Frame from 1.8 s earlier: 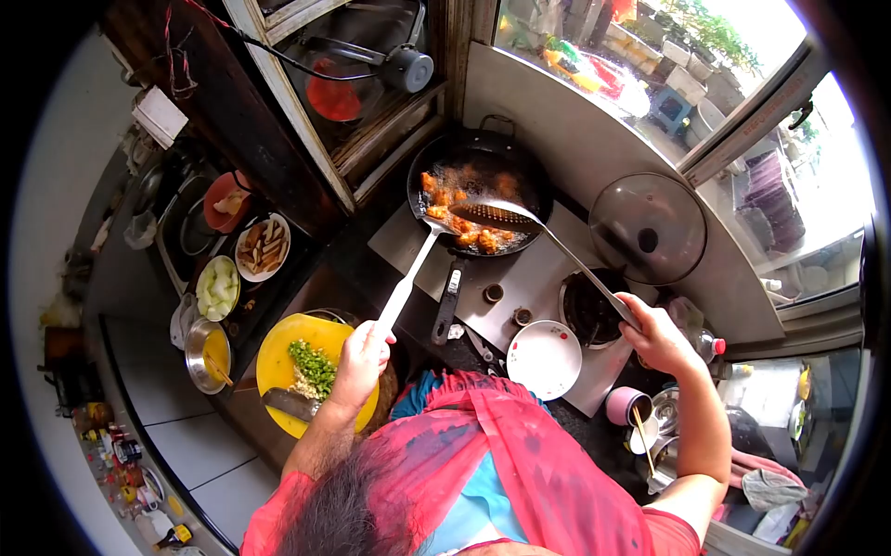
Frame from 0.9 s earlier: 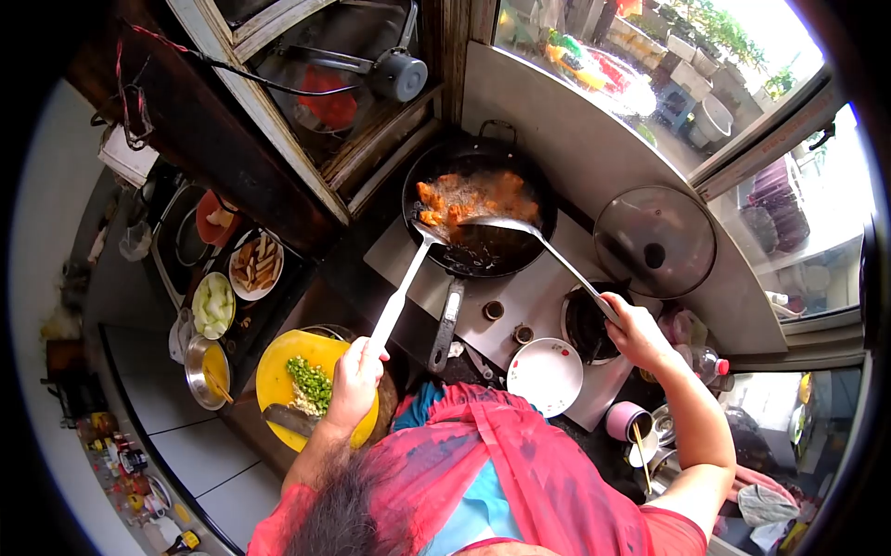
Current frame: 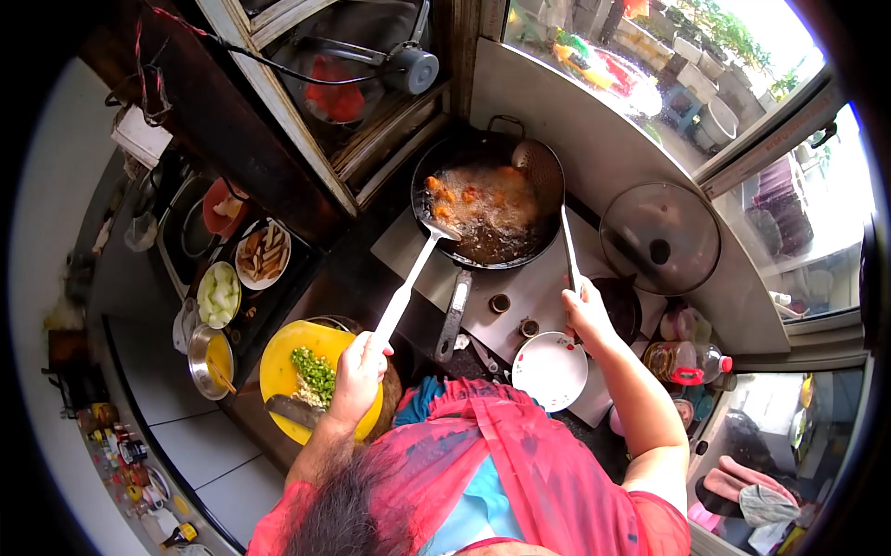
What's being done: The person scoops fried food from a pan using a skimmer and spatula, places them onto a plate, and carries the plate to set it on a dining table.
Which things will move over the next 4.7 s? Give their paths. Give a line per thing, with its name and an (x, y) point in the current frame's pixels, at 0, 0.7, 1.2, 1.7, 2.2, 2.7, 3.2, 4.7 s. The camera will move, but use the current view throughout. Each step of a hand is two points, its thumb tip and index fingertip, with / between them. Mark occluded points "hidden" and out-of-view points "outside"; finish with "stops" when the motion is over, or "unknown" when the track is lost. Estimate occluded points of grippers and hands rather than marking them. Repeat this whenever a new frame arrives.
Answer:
metal spatula: (416, 273) (416, 289) (417, 298) (418, 304) (419, 308) (423, 304) (423, 299) (416, 288)
perforated metal skimmer: (561, 204) (497, 238) (510, 238) (521, 237) (494, 237) (488, 235) (554, 208) (505, 239)
golden fried food pieces: (482, 202) (461, 211) (460, 226) (452, 242) (457, 271) (457, 271) (457, 271) (461, 219)
right hand: (563, 293)/(565, 280) (507, 303)/(504, 298) (507, 332)/(507, 315) (516, 331)/(514, 315) (497, 329)/(495, 316) (496, 330)/(498, 314) (556, 306)/(563, 289) (535, 296)/(525, 294)

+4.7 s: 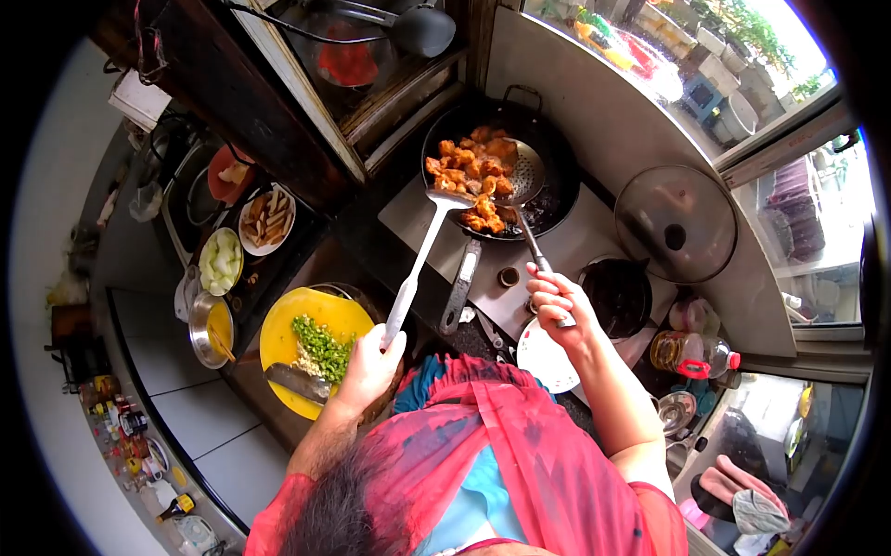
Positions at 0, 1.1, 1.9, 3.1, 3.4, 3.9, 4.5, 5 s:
metal spatula: (422, 256) (437, 231) (440, 230) (427, 249) (428, 253) (425, 261) stops
perforated metal skimmer: (518, 208) (563, 190) (573, 215) (541, 181) (525, 184) (498, 197) (552, 211) (537, 224)
golden fried food pieces: (473, 172) (566, 54) (568, 97) (483, 162) (520, 196) stops
left hand: (403, 335)/(397, 343) (408, 321)/(404, 328) (411, 320)/(406, 328) (403, 329)/(399, 334) (404, 332)/(399, 339) (401, 341)/(395, 344) (403, 338)/(398, 344) (399, 344)/(392, 351)
right hand: (547, 271)/(537, 268) (645, 337)/(621, 320) (641, 365)/(619, 348) (550, 298)/(550, 284) (532, 304)/(530, 288) (515, 309)/(514, 295) (571, 327)/(568, 312) (568, 334)/(568, 318)

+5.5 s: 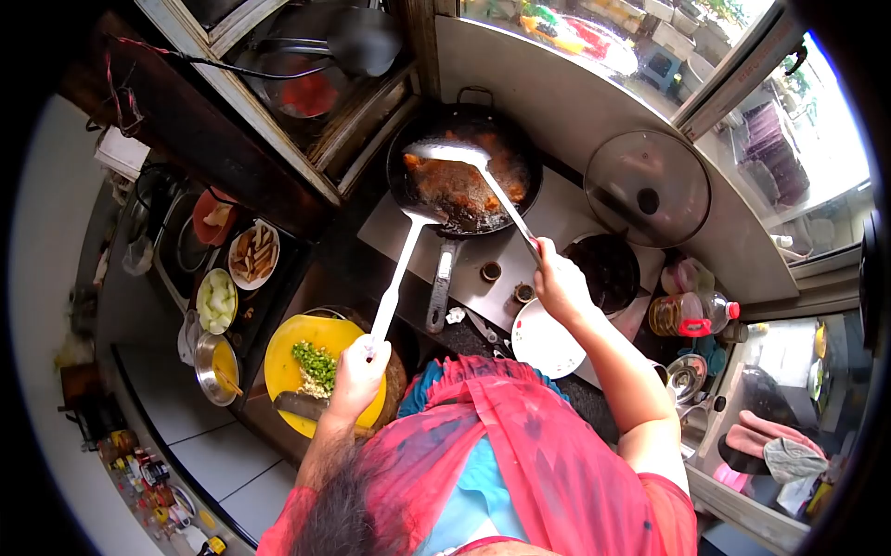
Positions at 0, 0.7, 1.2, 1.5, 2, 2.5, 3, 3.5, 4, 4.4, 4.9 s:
metal spatula: (401, 264) (404, 262) (404, 264) (402, 263) (408, 262) (407, 261) (406, 256) (419, 217) (423, 211) (424, 217) (419, 219)
perforated metal skimmer: (482, 165) (516, 196) (542, 179) (541, 178) (542, 180) (538, 182) (537, 186) (521, 172) (513, 165) (518, 177) (520, 177)
left hand: (386, 346)/(382, 356) (389, 342)/(385, 351) (391, 344)/(386, 353) (390, 345)/(385, 354) (393, 344)/(389, 353) (393, 342)/(389, 351) (393, 338)/(387, 350) (408, 291)/(410, 314) (419, 282)/(427, 306) stops
right hand: (541, 270)/(541, 244) (582, 300)/(582, 273) (565, 302)/(567, 284) (558, 300)/(562, 284) (558, 301)/(562, 285) (556, 298)/(559, 281) (554, 303)/(557, 286) (515, 279)/(519, 268) (496, 284)/(502, 268) (500, 293)/(508, 277) (502, 287)/(508, 275)

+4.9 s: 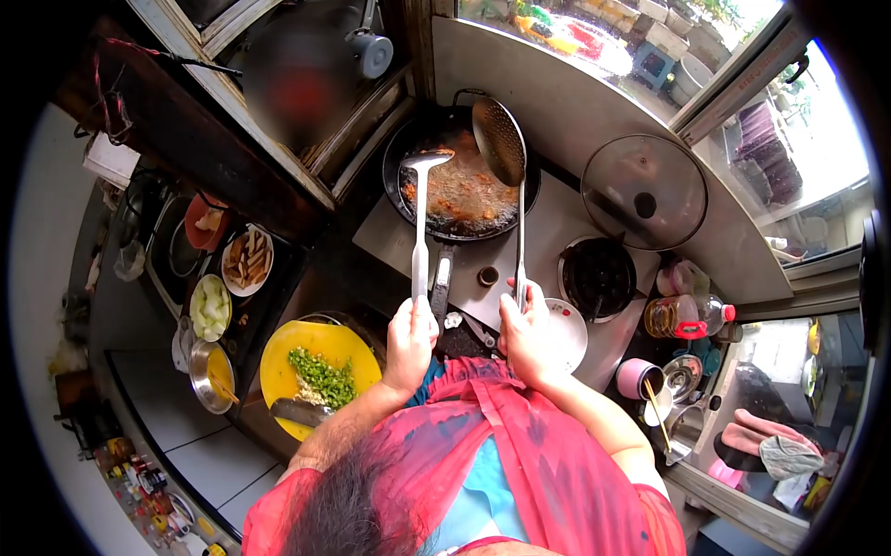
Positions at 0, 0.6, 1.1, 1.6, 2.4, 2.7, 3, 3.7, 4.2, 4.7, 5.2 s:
metal spatula: (420, 228) (439, 208) (439, 212) (441, 213) (446, 213) (449, 212) (452, 211) (448, 213) (434, 230) (411, 237) (404, 247)
perforated metal skimmer: (522, 185) (498, 176) (505, 178) (507, 179) (508, 179) (510, 178) (512, 176) (510, 179) (511, 183) (541, 174) (528, 205)
left hand: (421, 299)/(429, 323) (446, 254)/(454, 269) (450, 259)/(460, 274) (450, 260)/(461, 275) (456, 260)/(465, 276) (459, 259)/(468, 277) (461, 259)/(468, 277) (458, 261)/(465, 278) (442, 283)/(444, 289) (418, 287)/(423, 303) (404, 290)/(418, 314)
right hand: (504, 297)/(509, 284) (480, 260)/(487, 252) (484, 265)/(492, 256) (486, 266)/(495, 256) (487, 266)/(495, 256) (489, 264)/(497, 255) (490, 263)/(499, 255) (489, 265)/(497, 257) (496, 277)/(503, 266) (532, 258)/(539, 250) (524, 267)/(534, 273)

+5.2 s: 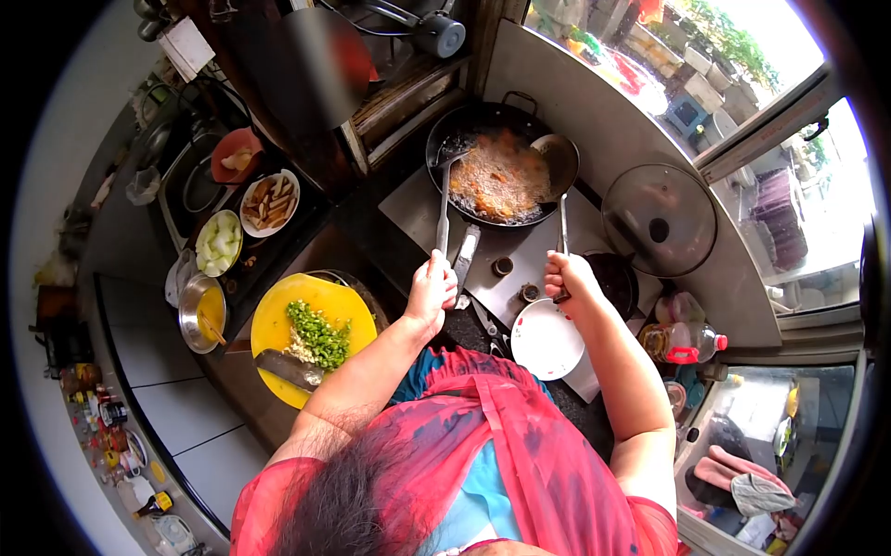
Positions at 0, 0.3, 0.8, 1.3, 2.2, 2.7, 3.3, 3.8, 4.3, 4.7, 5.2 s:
metal spatula: (444, 208) (445, 210) (446, 211) (468, 172) (485, 177) (456, 195) (457, 210) (459, 197) stops
perforated metal skimmer: (562, 197) (523, 207) (504, 205) (511, 194) (516, 190) (533, 195) (518, 210) (506, 200) (511, 207) (526, 199) (537, 189)
golden fried food pieces: (498, 177) (489, 176) (481, 177) (483, 168) (495, 167) (496, 173) (491, 181) (486, 171) (491, 173) (509, 163) (520, 151)
left hand: (435, 249)/(444, 274) (436, 252)/(444, 273) (437, 253)/(442, 278) (456, 211)/(454, 237) (470, 215)/(470, 236) (443, 239)/(447, 260) (446, 261)/(451, 284) (443, 256)/(447, 278) (434, 253)/(438, 276) (436, 253)/(438, 280) (434, 260)/(436, 286)
right hand: (548, 253)/(556, 260) (522, 253)/(536, 262) (503, 242)/(514, 253) (527, 234)/(523, 243) (530, 237)/(530, 240) (556, 254)/(561, 257) (554, 260)/(564, 261) (530, 267)/(533, 268) (536, 284)/(531, 278) (545, 284)/(541, 276) (553, 276)/(549, 266)

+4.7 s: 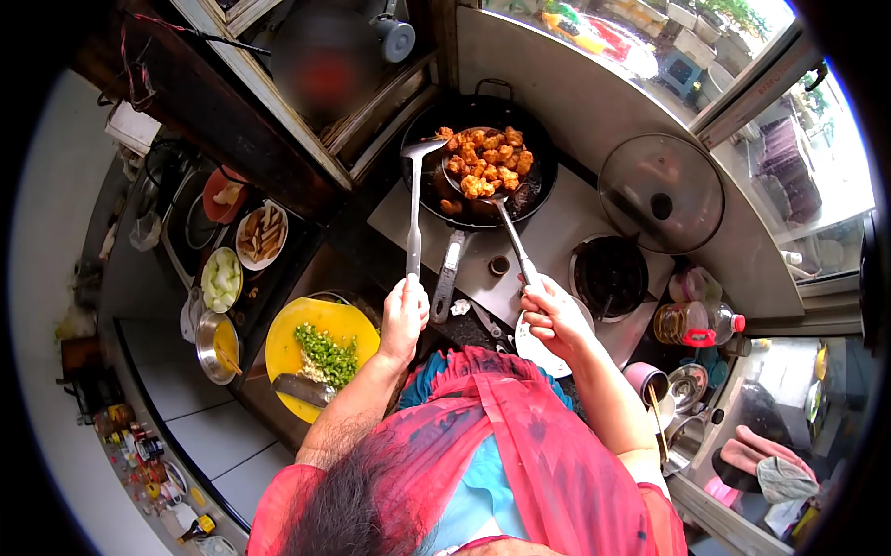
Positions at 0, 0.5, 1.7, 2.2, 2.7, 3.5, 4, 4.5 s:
metal spatula: (415, 213) (414, 218) (425, 234) (435, 230) (436, 229) (439, 240) stops
perforated metal skimmer: (498, 202) (508, 190) (510, 172) (513, 195) (514, 183) (520, 188) (525, 186) (519, 155)
white plate with red flowers: (553, 339) (553, 339) (553, 339) (553, 339) (553, 339) (547, 336) (550, 341) (458, 284)
golden fried food pieces: (486, 160) (496, 145) (495, 121) (495, 139) (493, 126) (502, 135) (502, 132) (483, 99)
left hand: (410, 274)/(416, 301) (409, 281)/(415, 307) (419, 294)/(422, 318) (413, 286)/(413, 308) (407, 290)/(401, 294) (522, 342)/(519, 330) (524, 346)/(518, 331) (417, 316)/(410, 282)
right hand: (529, 291)/(525, 282) (536, 282)/(532, 271) (543, 287)/(536, 270) (560, 326)/(550, 304) (564, 316)/(552, 294) (558, 314)/(548, 292) (577, 313)/(567, 293) (602, 293)/(588, 275)

